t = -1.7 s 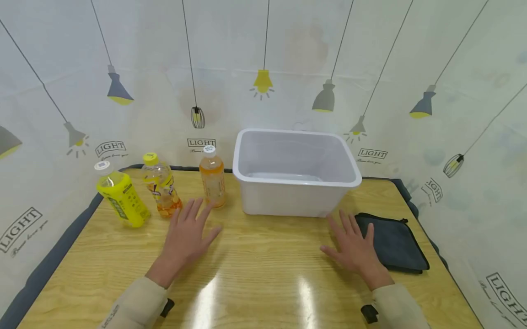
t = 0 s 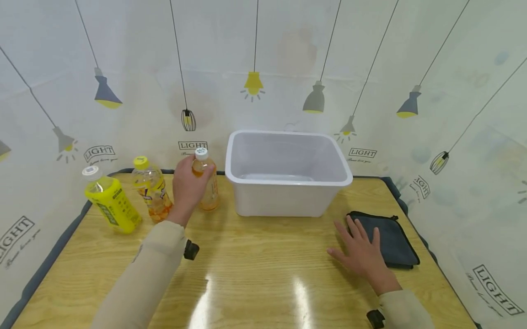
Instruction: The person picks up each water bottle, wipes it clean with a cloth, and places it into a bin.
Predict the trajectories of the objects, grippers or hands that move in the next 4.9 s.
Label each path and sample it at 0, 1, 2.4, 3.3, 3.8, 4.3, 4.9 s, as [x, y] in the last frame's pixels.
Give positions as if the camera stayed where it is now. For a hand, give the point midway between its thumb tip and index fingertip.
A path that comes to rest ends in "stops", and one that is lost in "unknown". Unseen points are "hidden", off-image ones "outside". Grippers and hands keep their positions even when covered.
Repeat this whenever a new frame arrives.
orange drink bottle with white cap: [207, 182] [209, 196] [267, 229] stops
dark grey cloth: [385, 240] [385, 240] [385, 240] [385, 240] [383, 238] [382, 238] [363, 228]
left hand: [209, 160] [214, 173] [275, 211] stops

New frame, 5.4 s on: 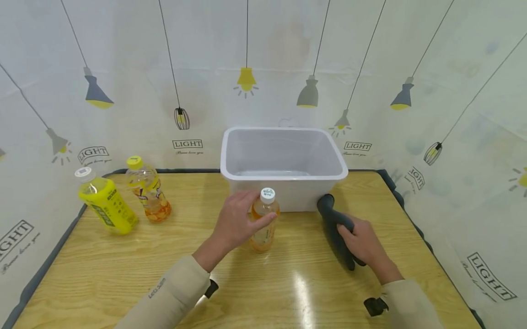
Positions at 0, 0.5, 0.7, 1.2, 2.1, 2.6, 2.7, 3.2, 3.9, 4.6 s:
dark grey cloth: [338, 230] [312, 228] [301, 226] [294, 224] [282, 222] [286, 225] [285, 225] [284, 237] [291, 226] [287, 224]
right hand: [335, 223] [316, 223] [305, 221] [295, 215] [279, 210] [282, 208] [281, 209] [278, 218] [288, 209] [284, 214]

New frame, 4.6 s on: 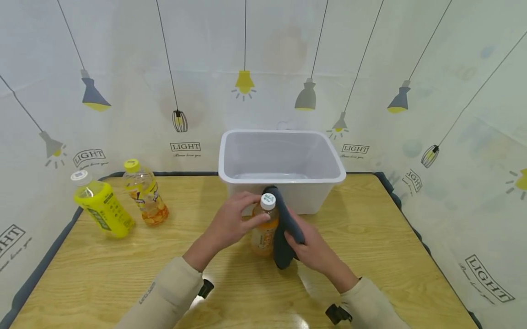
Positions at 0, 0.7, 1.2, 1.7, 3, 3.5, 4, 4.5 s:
dark grey cloth: [285, 227] [286, 235] [284, 226] [279, 244] [285, 227] [281, 242] [282, 246] [287, 228]
right hand: [283, 216] [282, 215] [281, 213] [275, 228] [282, 213] [277, 228] [277, 227] [287, 214]

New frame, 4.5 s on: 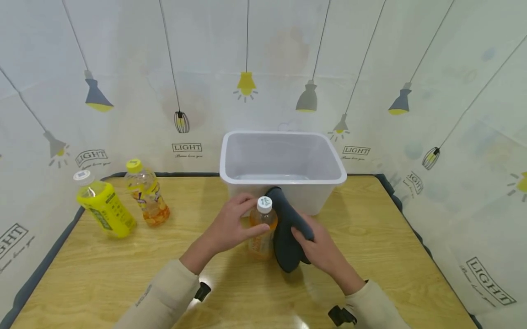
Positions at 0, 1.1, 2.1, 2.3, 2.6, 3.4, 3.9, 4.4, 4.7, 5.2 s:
dark grey cloth: [288, 229] [284, 229] [283, 249] [286, 237] [290, 229] [284, 231] [282, 247] [285, 246] [292, 233] [293, 226]
right hand: [288, 215] [282, 216] [280, 229] [285, 220] [290, 212] [281, 217] [277, 231] [282, 225] [293, 216] [294, 211]

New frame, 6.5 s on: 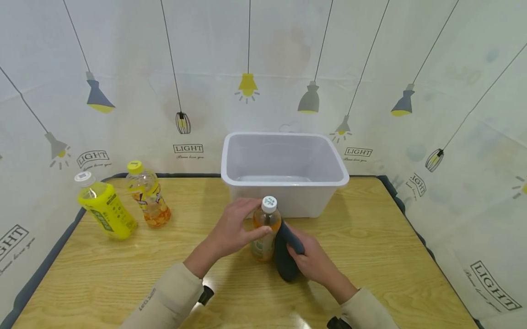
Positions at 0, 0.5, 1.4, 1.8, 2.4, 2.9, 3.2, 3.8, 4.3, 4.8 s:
dark grey cloth: [287, 249] [287, 252] [282, 241] [281, 252] [287, 244] [291, 235] [291, 230] [286, 234] [283, 253] [284, 252]
right hand: [282, 228] [280, 233] [281, 221] [279, 230] [285, 221] [290, 215] [288, 212] [284, 217] [279, 231] [280, 227]

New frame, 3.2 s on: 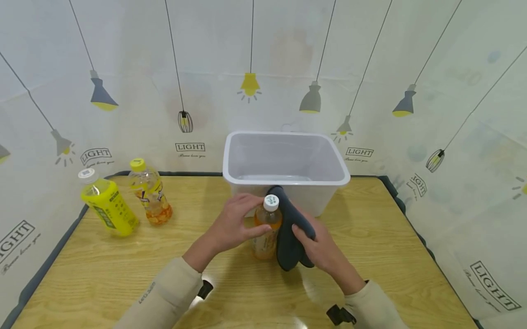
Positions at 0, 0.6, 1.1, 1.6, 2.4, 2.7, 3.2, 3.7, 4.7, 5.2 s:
dark grey cloth: [291, 228] [287, 232] [284, 251] [285, 251] [288, 228] [286, 227] [282, 249] [283, 251] [295, 226] [292, 225]
right hand: [289, 210] [285, 215] [280, 230] [281, 226] [284, 209] [283, 212] [279, 225] [279, 230] [292, 207] [288, 210]

